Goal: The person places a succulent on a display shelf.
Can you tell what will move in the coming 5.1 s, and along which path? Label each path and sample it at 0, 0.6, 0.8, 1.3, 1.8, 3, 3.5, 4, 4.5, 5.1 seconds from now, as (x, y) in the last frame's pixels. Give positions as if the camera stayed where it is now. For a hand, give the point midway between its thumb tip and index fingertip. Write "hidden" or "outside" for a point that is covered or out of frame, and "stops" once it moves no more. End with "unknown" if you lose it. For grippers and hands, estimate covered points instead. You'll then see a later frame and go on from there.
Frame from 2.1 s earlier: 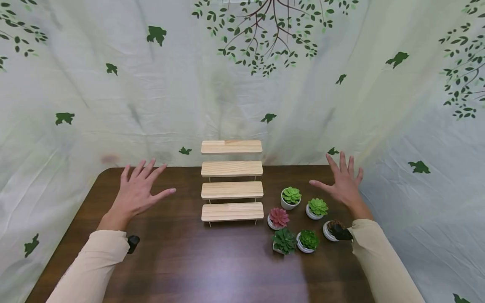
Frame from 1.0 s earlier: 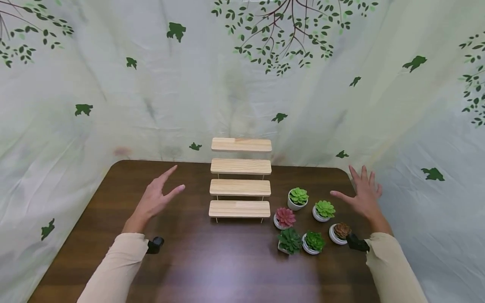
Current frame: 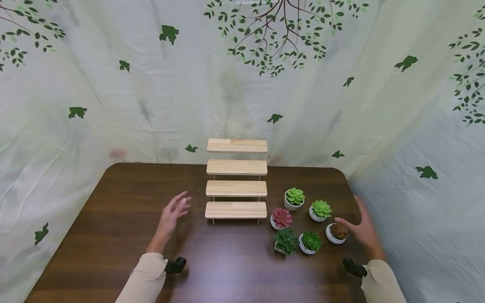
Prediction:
brown succulent in white pot: (336, 233) (336, 233) (336, 233) (337, 232) (337, 232) (337, 229) (339, 221) (320, 208) (294, 199) (269, 199)
left hand: (180, 196) (193, 208) (195, 210) (197, 212) (200, 212) stops
right hand: (340, 206) (337, 223) (335, 226) (330, 228) (329, 231) (332, 229) (333, 221) (315, 208) (288, 201) (262, 199)

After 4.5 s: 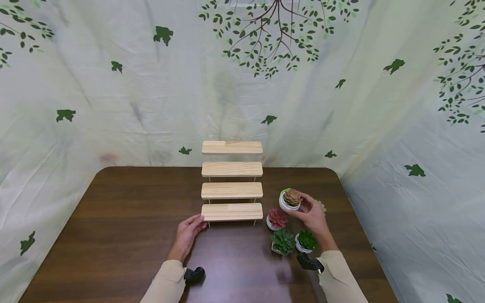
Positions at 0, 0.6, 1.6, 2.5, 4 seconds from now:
brown succulent in white pot: (290, 199) (265, 200) (233, 203) (219, 209) (216, 209)
right hand: (284, 202) (258, 200) (227, 205) (213, 210) (213, 211)

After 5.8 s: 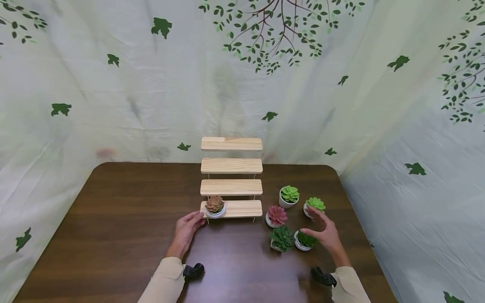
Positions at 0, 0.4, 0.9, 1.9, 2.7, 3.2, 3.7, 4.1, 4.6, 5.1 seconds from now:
green succulent in white pot: (305, 240) (305, 240) (305, 240) (308, 233) (295, 209) (277, 201) (257, 199) (246, 201) (240, 204) (237, 207)
right hand: (298, 218) (301, 230) (297, 237) (300, 231) (288, 210) (269, 201) (250, 200) (240, 201) (233, 204) (231, 207)

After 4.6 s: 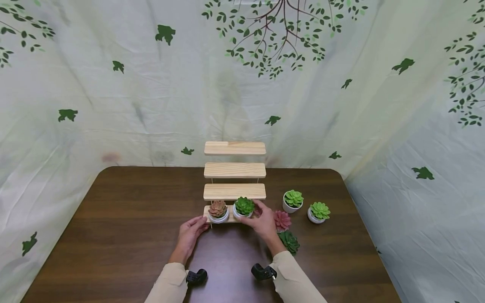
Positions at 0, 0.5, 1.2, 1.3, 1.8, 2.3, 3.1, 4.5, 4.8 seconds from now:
right hand: (236, 208) (234, 212) (234, 212) (234, 212) (236, 212) (255, 205) (281, 226) (280, 245) (279, 248)

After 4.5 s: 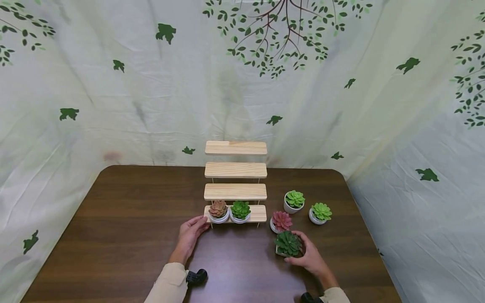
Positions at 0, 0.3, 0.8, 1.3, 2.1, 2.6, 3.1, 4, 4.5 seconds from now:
dark green succulent in square pot: (287, 244) (286, 245) (285, 243) (280, 227) (269, 209) (264, 206) stops
right hand: (280, 246) (279, 249) (278, 245) (273, 229) (261, 211) (258, 208) (258, 209) (258, 209) (284, 195)

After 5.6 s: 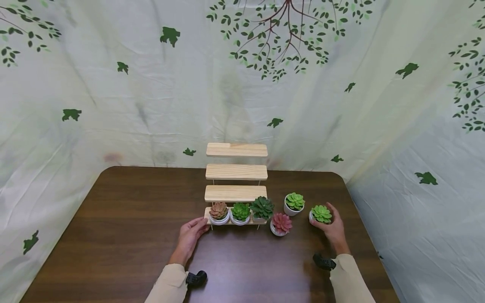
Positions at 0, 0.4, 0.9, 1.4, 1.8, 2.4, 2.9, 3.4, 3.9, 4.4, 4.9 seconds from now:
light green succulent in ribbed white pot: (321, 215) (320, 216) (320, 216) (315, 200) (295, 187) (257, 177) (233, 177) (218, 183) (214, 188) stops
right hand: (313, 211) (313, 214) (311, 214) (305, 199) (287, 187) (249, 176) (225, 176) (211, 183) (207, 188) stops

